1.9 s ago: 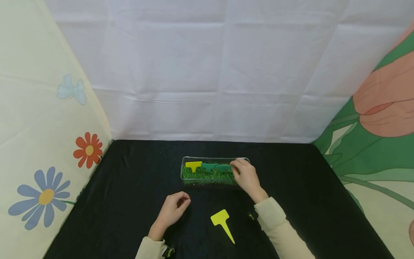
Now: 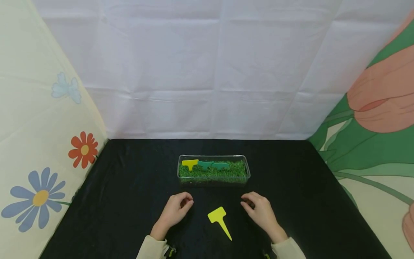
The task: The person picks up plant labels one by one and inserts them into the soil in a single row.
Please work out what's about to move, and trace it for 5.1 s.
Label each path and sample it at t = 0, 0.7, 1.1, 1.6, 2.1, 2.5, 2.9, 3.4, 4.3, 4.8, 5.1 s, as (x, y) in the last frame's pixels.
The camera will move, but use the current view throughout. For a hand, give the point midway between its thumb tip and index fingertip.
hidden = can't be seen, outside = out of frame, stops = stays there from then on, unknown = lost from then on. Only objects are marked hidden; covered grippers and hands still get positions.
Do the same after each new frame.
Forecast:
yellow T-shaped plant label: (218, 217) (218, 217) (218, 217) (218, 217) (218, 217) (218, 216) (218, 216) (219, 216) (223, 213) (224, 209) (224, 209)
left hand: (202, 202) (212, 205) (219, 210) (219, 215) (218, 216) (219, 219) (218, 220) (218, 219) (222, 217) (223, 213) (224, 212)

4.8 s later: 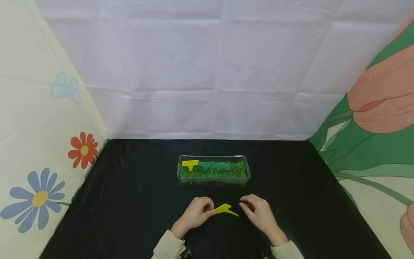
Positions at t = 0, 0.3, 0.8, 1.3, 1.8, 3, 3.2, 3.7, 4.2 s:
yellow T-shaped plant label: (224, 209) (224, 209) (225, 210) (225, 211) (224, 210) (232, 198) (234, 192) (237, 177) (237, 166)
left hand: (223, 213) (224, 212) (224, 213) (225, 213) (225, 213) (208, 200) (204, 199) (199, 196) (197, 196)
right hand: (249, 203) (245, 204) (239, 205) (238, 209) (235, 210) (245, 198) (248, 193) (254, 178) (254, 166)

